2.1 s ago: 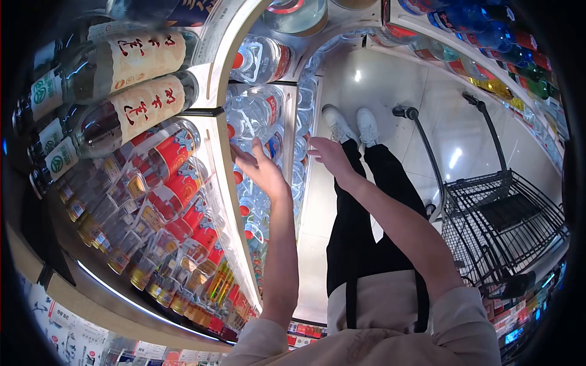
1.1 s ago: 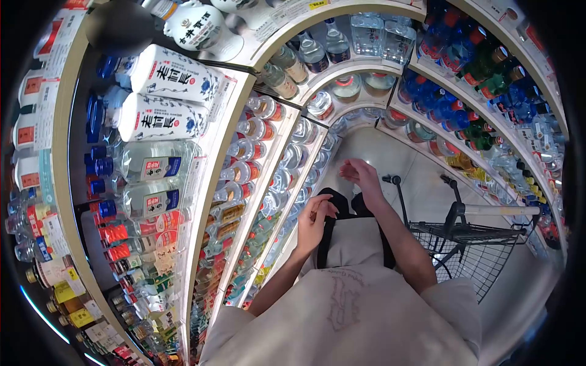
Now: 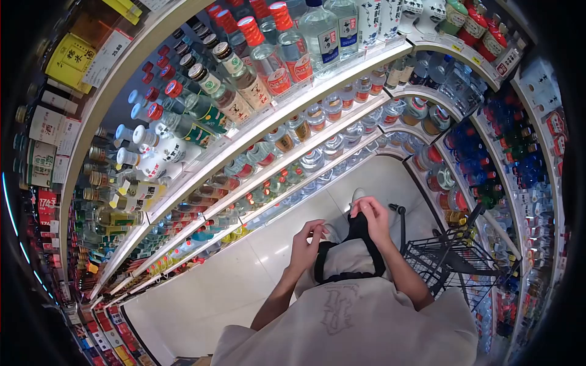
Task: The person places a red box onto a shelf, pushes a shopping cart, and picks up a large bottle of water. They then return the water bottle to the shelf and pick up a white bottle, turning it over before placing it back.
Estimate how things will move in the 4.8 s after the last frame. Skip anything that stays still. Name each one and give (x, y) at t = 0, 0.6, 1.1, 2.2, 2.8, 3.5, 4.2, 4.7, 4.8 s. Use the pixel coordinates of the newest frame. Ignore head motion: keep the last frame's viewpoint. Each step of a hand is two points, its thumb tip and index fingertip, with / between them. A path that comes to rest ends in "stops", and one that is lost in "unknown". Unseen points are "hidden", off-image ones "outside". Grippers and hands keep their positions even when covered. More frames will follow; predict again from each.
clear glass liquor bottle with red cap and red label: (268, 62) (268, 62) (268, 62) (269, 63) (267, 62) (264, 52) (270, 51) (291, 54) (294, 60)
left hand: (321, 228)/(323, 222) (294, 190)/(291, 179) (261, 29)/(241, 11) (263, 23)/(239, 29) (253, 23)/(238, 31) (247, 11)/(234, 15) outside outside outside
right hand: (362, 203)/(355, 204) (374, 97)/(368, 93) (294, 15)/(277, 1) (280, 21)/(263, 7) (280, 19)/(267, 8) (281, 18)/(269, 6) (271, 40)/(261, 18) (270, 39)/(246, 33) (272, 45)/(255, 43)

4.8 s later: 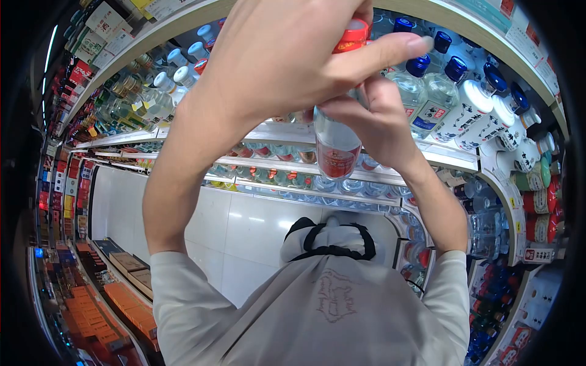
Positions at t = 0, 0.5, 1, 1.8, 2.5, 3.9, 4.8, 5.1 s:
clear glass liquor bottle with red cap and red label: (339, 124) (354, 150) (337, 183) (294, 188) (298, 196) (310, 189) (303, 192) (287, 190)
left hand: (389, 51)/(352, 23) (296, 181)/(357, 189) (288, 224)/(341, 237) (244, 228)/(296, 246) (241, 233)/(303, 249) (279, 251)/(284, 225) (252, 246)/(281, 225) (230, 220)/(277, 245)
right hand: (313, 106)/(308, 83) (365, 85)/(333, 98) (349, 116)/(322, 127) (292, 122)/(274, 134) (307, 129)/(286, 138) (296, 130)/(301, 147) (293, 129)/(300, 146) (260, 133)/(267, 144)

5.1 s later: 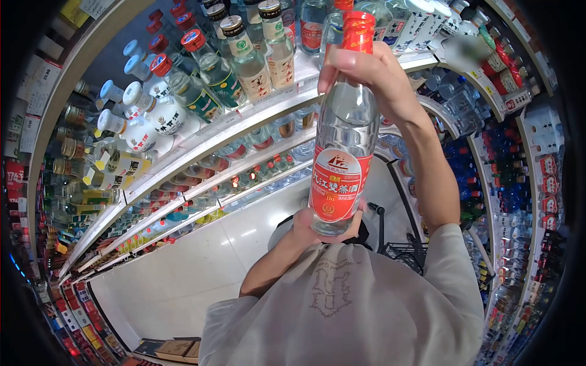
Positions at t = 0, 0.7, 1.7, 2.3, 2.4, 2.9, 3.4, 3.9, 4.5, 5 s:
clear glass liquor bottle with red cap and red label: (346, 135) (351, 131) (345, 121) (351, 78) (343, 73) (328, 62) (315, 46) (323, 22) (317, 21) (314, 23)
left hand: (300, 211)/(359, 202) (366, 232)/(359, 186) (358, 194)/(323, 160) (363, 145)/(326, 109) (358, 131)/(320, 102) (354, 104)/(311, 85) (341, 93)/(298, 82) (327, 88)/(298, 69) (323, 93)/(301, 74) (330, 96)/(307, 77)
right hand: (338, 60)/(321, 86) (326, 53)/(322, 84) (317, 52)/(333, 68) (337, 25)/(353, 29) (335, 25)/(345, 21) (333, 11)/(337, 7) outside outside outside outside

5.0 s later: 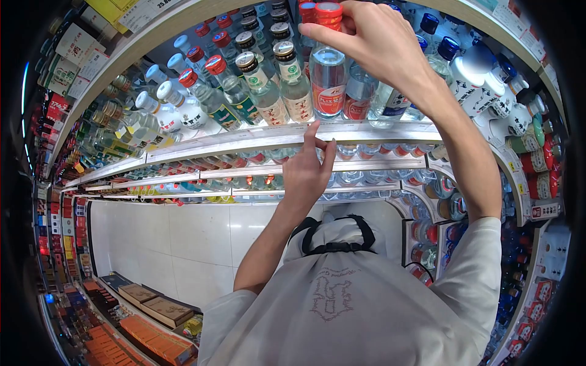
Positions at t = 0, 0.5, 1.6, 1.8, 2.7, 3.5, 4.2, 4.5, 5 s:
left hand: (333, 147)/(316, 122) (333, 146)/(314, 120) (337, 143)/(318, 115) (337, 143)/(318, 115) (337, 163)/(332, 137) (270, 186)/(282, 178) (184, 165)/(191, 153) (184, 163)/(192, 153) (181, 166)/(191, 161)
right hand: (310, 28)/(339, 26) (302, 52)/(334, 25) (308, 59)/(336, 25) (308, 60)/(335, 25) (319, 42)/(332, 17) (259, 138)/(257, 138) (171, 123)/(184, 95) (166, 113)/(188, 96) (169, 115)/(193, 108)

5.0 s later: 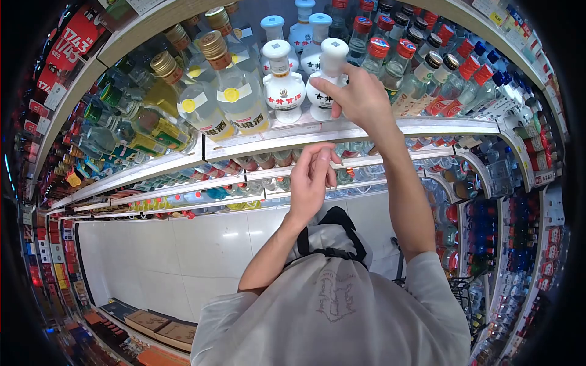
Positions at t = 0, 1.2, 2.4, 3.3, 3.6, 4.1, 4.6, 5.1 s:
white ceramic liquor bottle with black lettering: (327, 85) (325, 88) (331, 106) (331, 134) (329, 132) (325, 131) stops
left hand: (326, 153)/(333, 147) (315, 147)/(326, 144) (287, 130)/(339, 127) (296, 170)/(346, 180) (296, 168)/(345, 183) (294, 167)/(343, 183) (293, 166)/(342, 183) (294, 164)/(340, 178)
right hand: (315, 83)/(331, 83) (315, 85)/(328, 83) (323, 98)/(339, 109) (313, 103)/(309, 105) (310, 98)/(307, 108) (306, 96)/(307, 111) stops

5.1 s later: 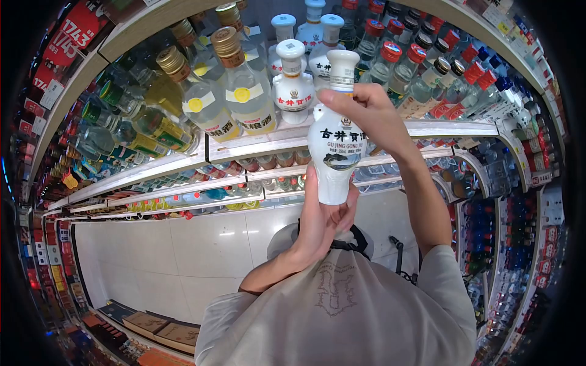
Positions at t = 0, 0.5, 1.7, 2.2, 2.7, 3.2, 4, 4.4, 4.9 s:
white ceramic liquor bottle with black lettering: (337, 132) (334, 130) (364, 140) (362, 143) (367, 146) (370, 149) (361, 154) (362, 165) (353, 142)
left hand: (307, 167)/(352, 181) (302, 170)/(332, 166) (356, 198)/(355, 178) (359, 198)/(354, 178) (365, 206)/(352, 175) (367, 206)/(353, 175) (354, 208)/(356, 185) (313, 182)/(365, 216) (327, 175)/(343, 194)
right hand: (322, 96)/(322, 113) (328, 99)/(340, 103) (365, 91)/(349, 100) (363, 94)/(354, 107) (368, 104)/(358, 112) (371, 116)/(361, 116) (356, 111)/(346, 120) (369, 133)/(355, 122) (351, 116)/(356, 111)

